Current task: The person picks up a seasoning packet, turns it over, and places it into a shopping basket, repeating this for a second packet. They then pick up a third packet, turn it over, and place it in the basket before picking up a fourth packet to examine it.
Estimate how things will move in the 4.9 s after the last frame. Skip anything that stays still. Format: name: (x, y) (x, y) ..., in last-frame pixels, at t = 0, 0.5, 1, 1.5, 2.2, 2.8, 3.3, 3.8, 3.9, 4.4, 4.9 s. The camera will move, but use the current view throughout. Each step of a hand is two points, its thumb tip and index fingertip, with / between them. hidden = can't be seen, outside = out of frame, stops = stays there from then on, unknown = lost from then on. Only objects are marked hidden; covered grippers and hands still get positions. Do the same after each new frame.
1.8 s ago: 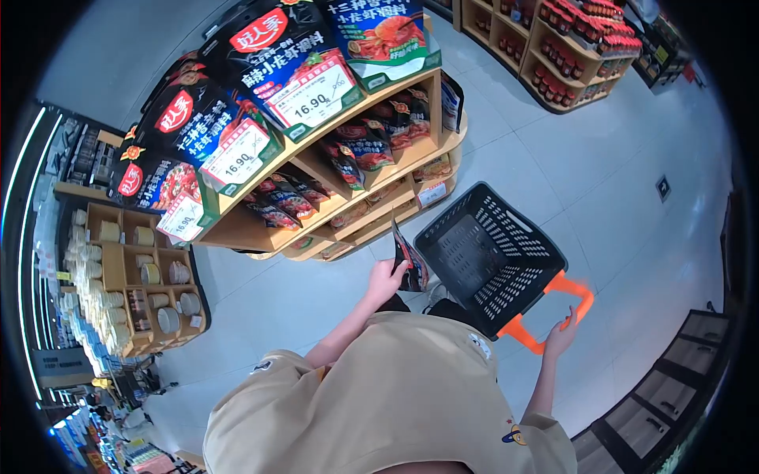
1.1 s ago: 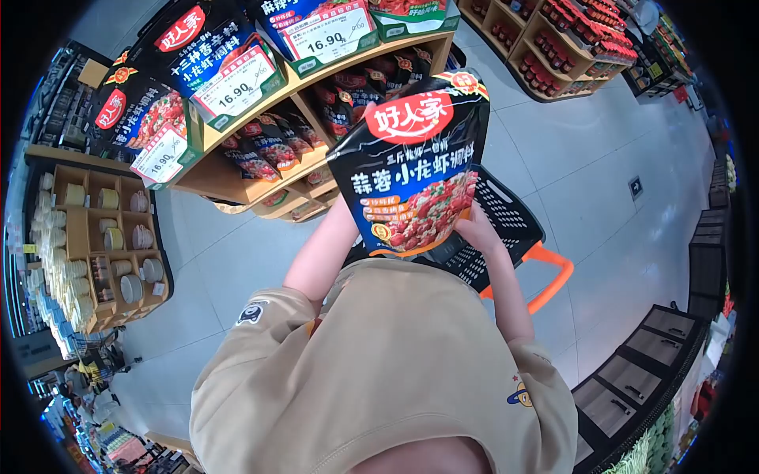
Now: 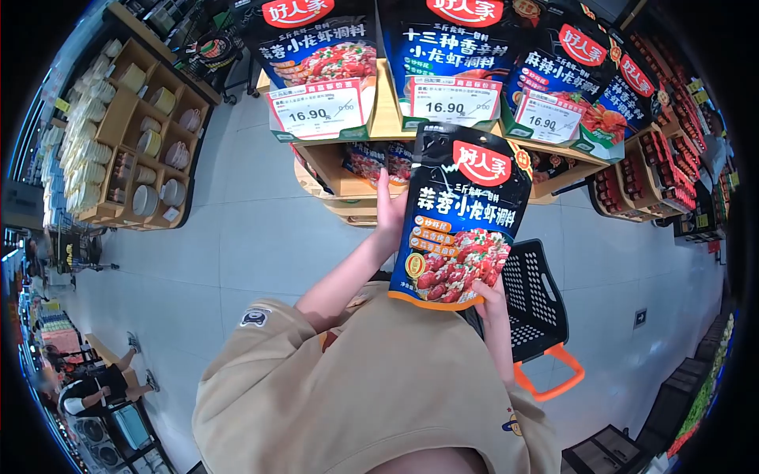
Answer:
garlic crayfish seasoning packet with orange bottom: (460, 217) (443, 200) (351, 211) (343, 211) (338, 215) (407, 241) (381, 172) (290, 12) (289, 10) (303, 33) (308, 46)
left hand: (384, 168)/(441, 178) (354, 188)/(395, 189) (392, 212)/(404, 230) (392, 218)/(395, 236) (378, 218)/(391, 241) (389, 219)/(399, 227) (303, 182)/(299, 194) (222, 66)/(230, 61) (225, 60)/(234, 48) (248, 69)/(252, 79) (260, 83)/(259, 84)
right hand: (474, 284)/(481, 250) (460, 265)/(471, 237) (393, 338)/(377, 291) (398, 325)/(385, 302) (396, 317)/(385, 301) (403, 310)/(411, 268) (424, 220)/(435, 223) (366, 28)/(362, 20) (361, 22)/(359, 13) (363, 36)/(369, 44) (377, 57)/(378, 57)

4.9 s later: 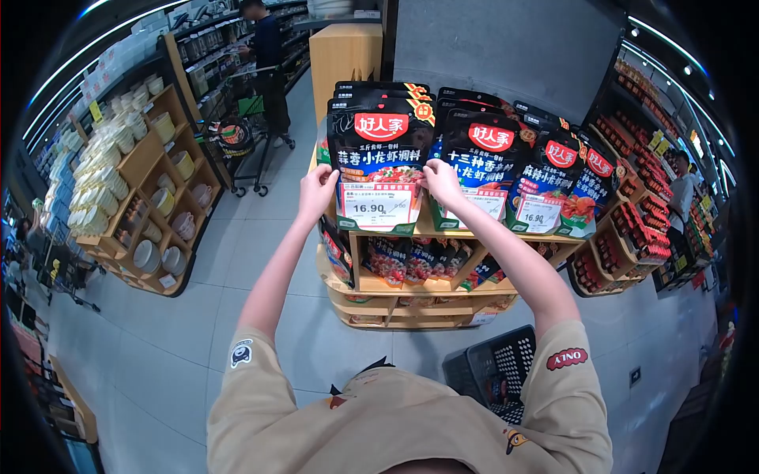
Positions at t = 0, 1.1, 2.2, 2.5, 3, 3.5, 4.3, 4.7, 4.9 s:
black shopping basket with orange handle: (496, 373) (496, 373) (550, 381) (555, 373) (550, 378) (557, 376) (541, 386) (531, 382) (530, 352)
thirteen-spice seasoning packet with green bottom: (496, 386) (496, 386) (496, 386) (496, 386) (499, 388) (490, 382) (541, 373) (507, 346) (489, 341)
left hand: (336, 172)/(333, 173) (341, 353)/(342, 355) (495, 370)/(492, 372) (502, 374)/(500, 375) (501, 375)/(501, 375) (495, 377)/(493, 374) (546, 371)/(539, 372) (517, 355)/(510, 358) (480, 335)/(489, 331)
right hand: (425, 170)/(423, 170) (514, 442)/(515, 441) (573, 434)/(586, 430) (575, 432)/(584, 432) (568, 439)/(581, 442) (572, 434)/(583, 434) (575, 433)/(588, 429) (575, 421)/(592, 416) (517, 379)/(534, 362)

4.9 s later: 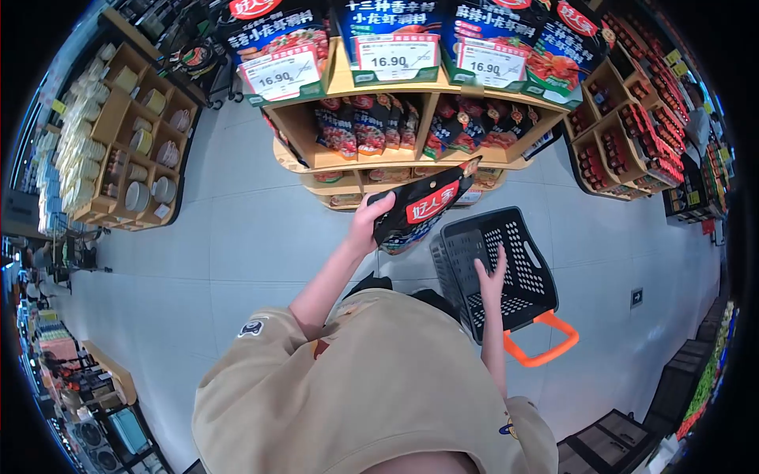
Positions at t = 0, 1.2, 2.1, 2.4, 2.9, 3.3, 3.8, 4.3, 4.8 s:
thirteen-spice seasoning packet with green bottom: (421, 207) (385, 165) (360, 122) (291, 135) (295, 127) (292, 122) (292, 124) (289, 128) (296, 137)
left hand: (386, 194)/(406, 191) (318, 105)/(346, 97) (313, 115)/(324, 115) (316, 112)/(327, 118) (319, 111)/(329, 115) (315, 107)/(326, 109) (319, 109)/(328, 114) (321, 114)/(334, 103) (323, 123)/(340, 127)
right hand: (477, 263)/(501, 246) (440, 188)/(411, 175) (387, 167)/(362, 147) (331, 189)/(309, 183) (348, 174)/(329, 165) (350, 171)/(336, 168) (357, 177)/(360, 181) (353, 184)/(359, 189) (338, 182)/(335, 184)

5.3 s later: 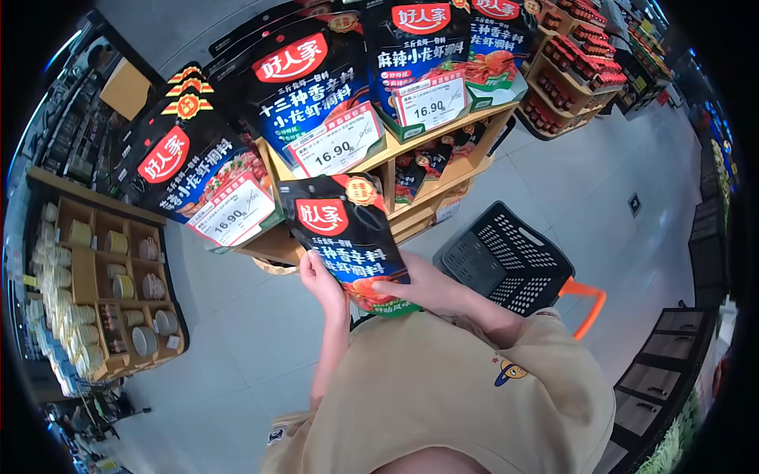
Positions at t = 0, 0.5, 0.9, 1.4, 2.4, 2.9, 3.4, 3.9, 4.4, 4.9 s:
black shopping basket with orange handle: (508, 261) (508, 261) (508, 261) (508, 261) (508, 261) (514, 268) (493, 291) (485, 305) stops
thirteen-spice seasoning packet with green bottom: (352, 245) (447, 185) (553, 61) (517, 39) (502, 50) stops
left hand: (311, 252)/(324, 255) (369, 246)/(365, 232) (348, 282)/(348, 276) (348, 339)/(347, 339) (358, 338)/(360, 337) (356, 354)/(357, 353) (348, 366)/(351, 365) (366, 415)/(367, 414) (362, 409)/(364, 407) (358, 407)/(360, 405)
right hand: (377, 286)/(372, 259) (468, 201)/(464, 197) (566, 87)/(562, 84) (536, 48)/(531, 49) (487, 277)/(487, 270) (546, 329)/(550, 332) (525, 341)/(529, 341) (509, 347)/(517, 334) stops

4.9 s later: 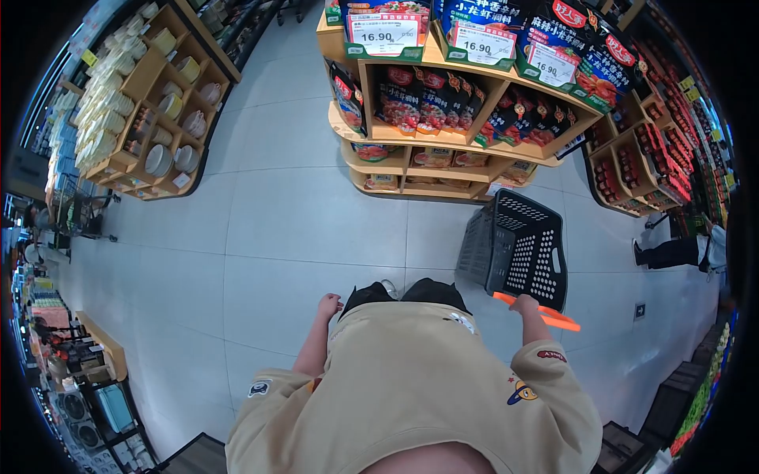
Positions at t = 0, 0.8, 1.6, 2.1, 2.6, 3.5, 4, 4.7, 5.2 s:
black shopping basket with orange handle: (515, 252) (512, 252) (526, 242) stops
garlic crayfish seasoning packet with orange bottom: (397, 101) (397, 101) (397, 101) (397, 101) (408, 122) (367, 148) (388, 137) hidden hidden
left hand: (338, 296)/(339, 297) (333, 299)/(335, 300) (331, 275)/(334, 277) (336, 288)/(339, 289) (314, 253)/(319, 253) (332, 139)/(353, 149) (347, 133)/(373, 136) (397, 143)/(406, 128) (387, 140)/(394, 138)
right hand: (511, 309)/(520, 307) (510, 309)/(518, 308) (441, 200)/(444, 199) (408, 102)/(419, 102) (428, 116)/(425, 117) (406, 148)/(399, 151) (436, 138)/(443, 137) unknown

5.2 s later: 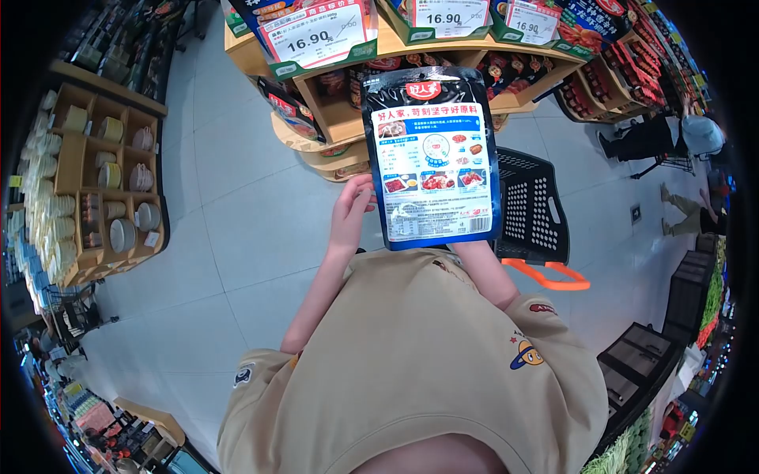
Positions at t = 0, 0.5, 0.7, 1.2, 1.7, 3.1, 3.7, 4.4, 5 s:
garlic crayfish seasoning packet with orange bottom: hidden (428, 155) (427, 155) (430, 171) (432, 185) hidden hidden (372, 174) hidden
garlic crayfish seasoning packet with orange bottom: (381, 85) (381, 85) (381, 85) (381, 85) (381, 85) (388, 106) (468, 145) (475, 162) (460, 172)
left hand: (368, 189)/(375, 179) (368, 187)/(378, 180) (368, 186)/(378, 179) (378, 185)/(367, 165) (417, 190)/(430, 178) unknown

